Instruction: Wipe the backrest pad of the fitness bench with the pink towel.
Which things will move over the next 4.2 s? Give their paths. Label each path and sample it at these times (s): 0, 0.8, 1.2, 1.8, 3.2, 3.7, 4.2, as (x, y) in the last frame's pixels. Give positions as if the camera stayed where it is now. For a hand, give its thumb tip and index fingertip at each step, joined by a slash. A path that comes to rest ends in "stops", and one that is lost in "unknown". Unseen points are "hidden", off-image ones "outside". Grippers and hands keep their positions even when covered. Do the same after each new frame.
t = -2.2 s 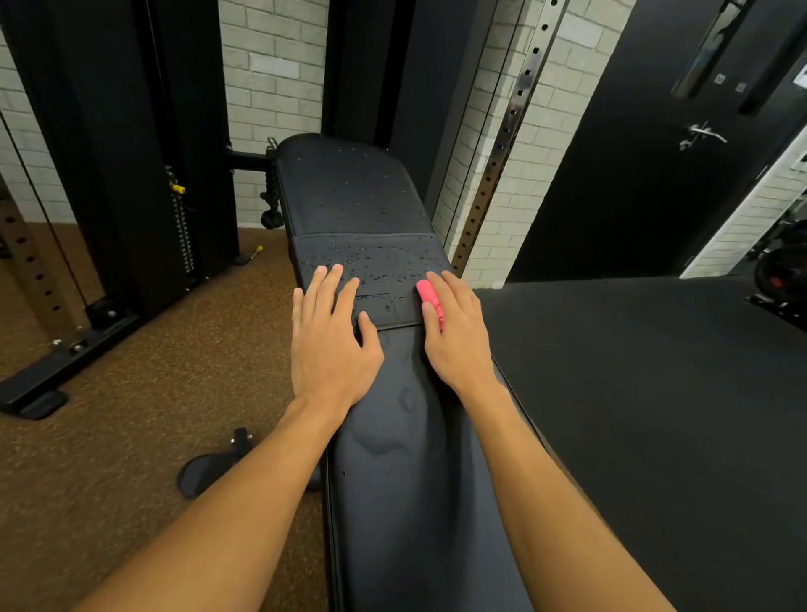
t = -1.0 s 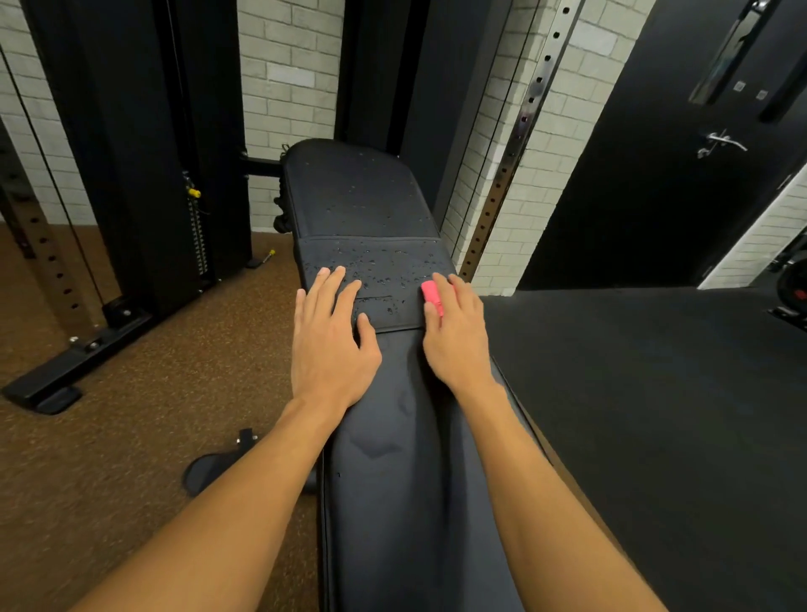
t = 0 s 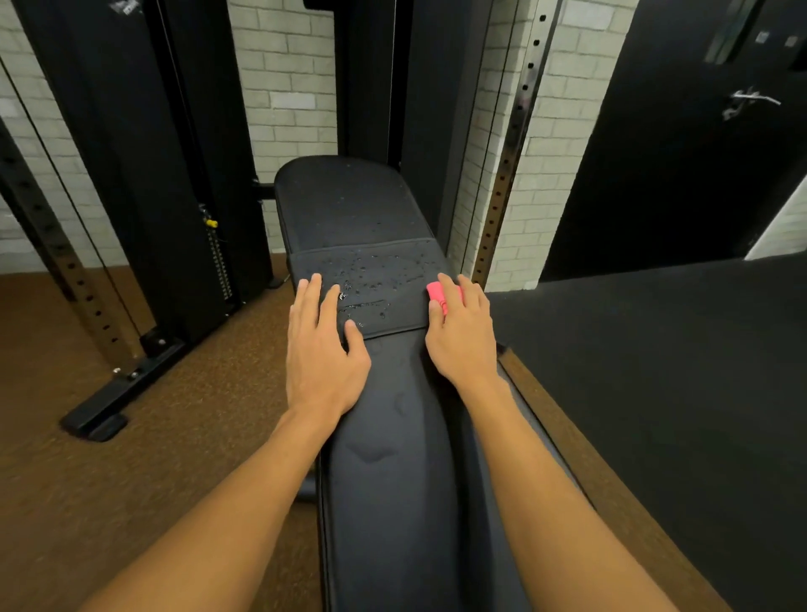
pink towel: (440, 297) (400, 319) (389, 317) (390, 287) (394, 301) (430, 286) (430, 285)
left hand: (346, 320)/(328, 286) (334, 318)/(306, 284) (342, 317)/(315, 282) (344, 300)/(318, 265) stops
right hand: (438, 299)/(445, 275) (397, 320)/(396, 292) (386, 318)/(384, 289) (387, 288)/(387, 261) (391, 301)/(389, 272) (426, 287)/(432, 262) (427, 283)/(432, 258)

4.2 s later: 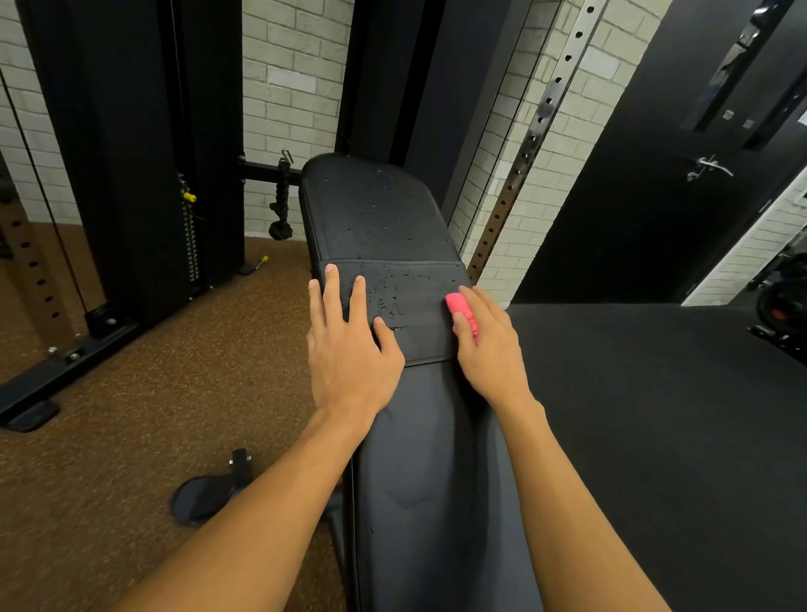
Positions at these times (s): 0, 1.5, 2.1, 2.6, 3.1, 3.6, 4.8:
pink towel: (462, 313) (500, 327) (493, 326) (494, 325) (454, 288) (444, 290) (416, 292)
right hand: (461, 312)/(465, 285) (497, 320)/(487, 315) (479, 299)/(464, 311) (481, 299)/(487, 325) (450, 289)/(451, 262) (441, 291)/(440, 265) (412, 291)/(412, 262)

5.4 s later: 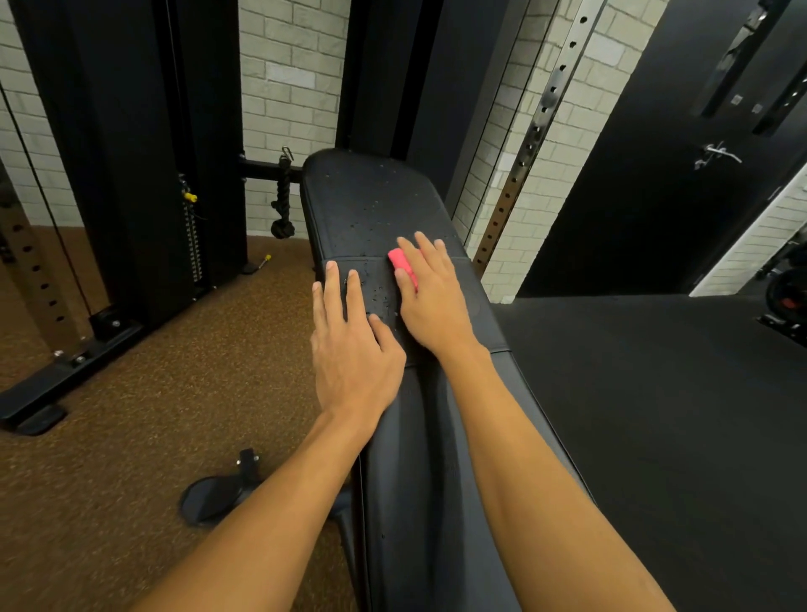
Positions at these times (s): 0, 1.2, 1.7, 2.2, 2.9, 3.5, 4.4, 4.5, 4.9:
pink towel: (403, 266) (432, 320) (426, 343) (416, 334) (367, 346) (365, 329) (344, 389) (347, 413) (363, 487)
left hand: (370, 317)/(348, 273) (357, 315)/(346, 273) (355, 334)/(332, 291) (347, 342)/(326, 307) (372, 329)/(351, 306) (391, 329)/(340, 293) (348, 377)/(333, 362) (355, 406)/(335, 390) (383, 488)/(339, 439)
right hand: (402, 268)/(403, 241) (430, 321)/(429, 288) (421, 348)/(432, 307) (416, 341)/(420, 301) (390, 372)/(390, 336) (468, 367)/(463, 341) (474, 372)/(464, 348) stops

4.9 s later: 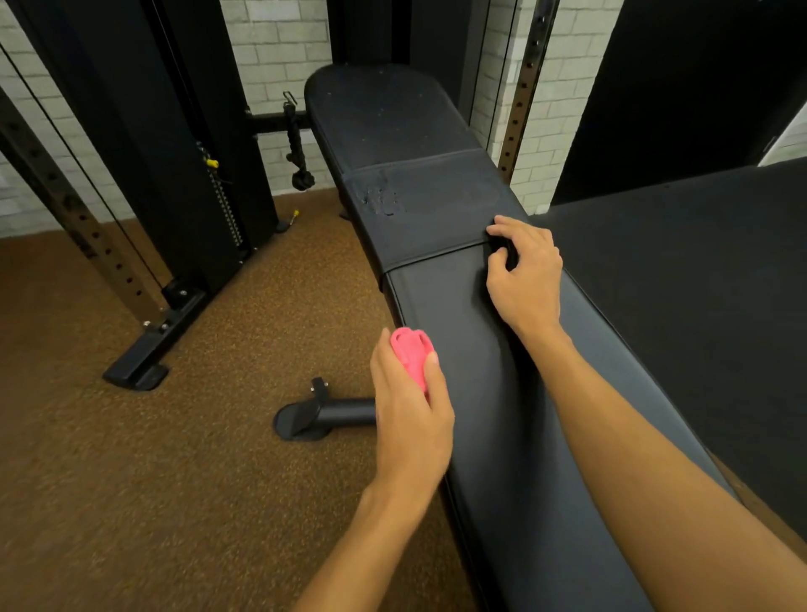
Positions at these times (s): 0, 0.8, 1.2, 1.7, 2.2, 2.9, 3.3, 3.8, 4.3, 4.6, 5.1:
pink towel: (412, 353) (436, 366) (374, 288) (367, 261) (356, 232) (335, 181) (370, 227) (378, 199) (400, 204) (383, 164) (355, 199)
left hand: (429, 350)/(386, 321) (452, 375)/(407, 326) (383, 279)/(372, 289) (369, 252)/(359, 262) (359, 223)/(351, 238) (341, 174)/(324, 183) (388, 230)/(341, 198) (395, 208)/(382, 168) (407, 218)/(405, 184) (391, 170)/(384, 143) (369, 201)/(329, 171)
right hand: (502, 254)/(489, 234) (507, 257)/(491, 235) (508, 256)/(492, 233) (484, 252)/(480, 225) (462, 225)/(476, 189) stops

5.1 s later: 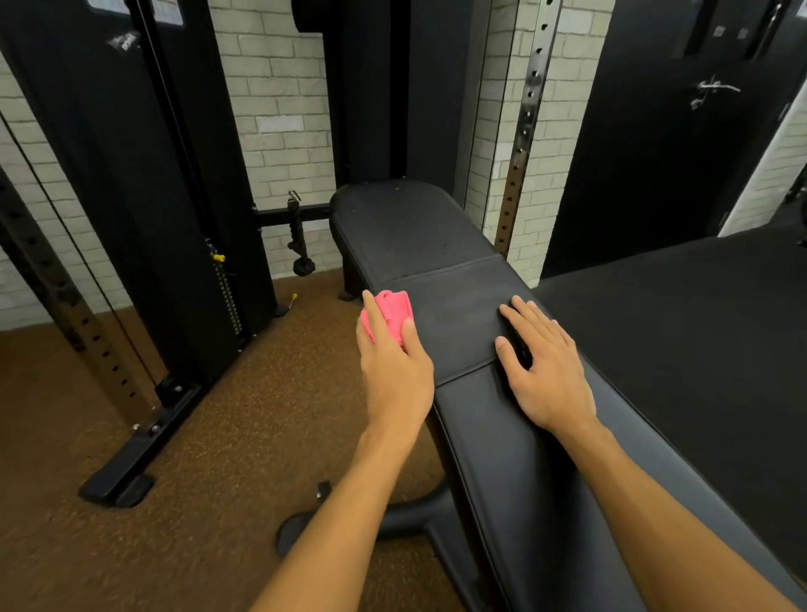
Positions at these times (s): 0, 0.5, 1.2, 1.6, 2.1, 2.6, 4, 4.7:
pink towel: (390, 315) (391, 331) (382, 327) (372, 310) (360, 293) (341, 269) (327, 239) (338, 209)
left hand: (405, 318)/(363, 289) (410, 332)/(369, 327) (397, 327)/(374, 341) (379, 307)/(366, 322) (364, 277)/(357, 296) (350, 250)/(344, 269) (339, 223)/(339, 238) (349, 201)/(315, 185)
right hand: (502, 336)/(506, 302) (504, 338)/(508, 301) (505, 341)/(505, 301) (501, 339)/(501, 301) (468, 309)/(488, 282) (462, 280)/(485, 254) (467, 283)/(480, 249) (468, 285)/(481, 249)

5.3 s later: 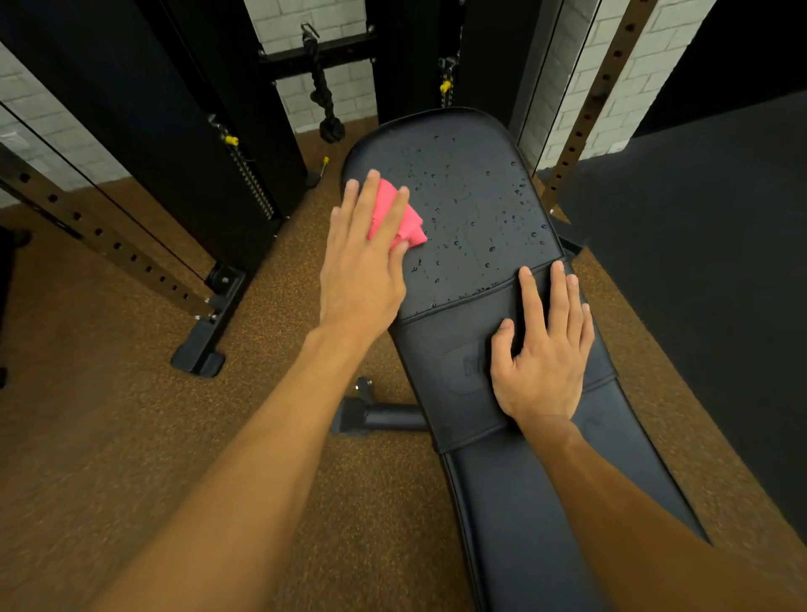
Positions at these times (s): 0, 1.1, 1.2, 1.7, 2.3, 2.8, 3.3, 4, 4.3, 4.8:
pink towel: (393, 217) (411, 281) (421, 276) (449, 269) (485, 258) (474, 263) (481, 256) (520, 234) (485, 237) (505, 217)
left hand: (402, 240)/(398, 188) (413, 302)/(419, 260) (423, 295)/(434, 256) (448, 289)/(461, 254) (492, 285)/(497, 230) (407, 190)/(395, 157) (392, 185)/(384, 154) (393, 186)/(382, 150) stops
right hand: (512, 319)/(536, 267) (515, 320)/(536, 268) (516, 320)/(537, 269) (518, 322)/(544, 275) (518, 322)/(544, 277) (514, 315)/(545, 271) (468, 268)/(479, 251) (509, 243)/(535, 209) (478, 254)/(493, 214) (497, 233)/(514, 192)

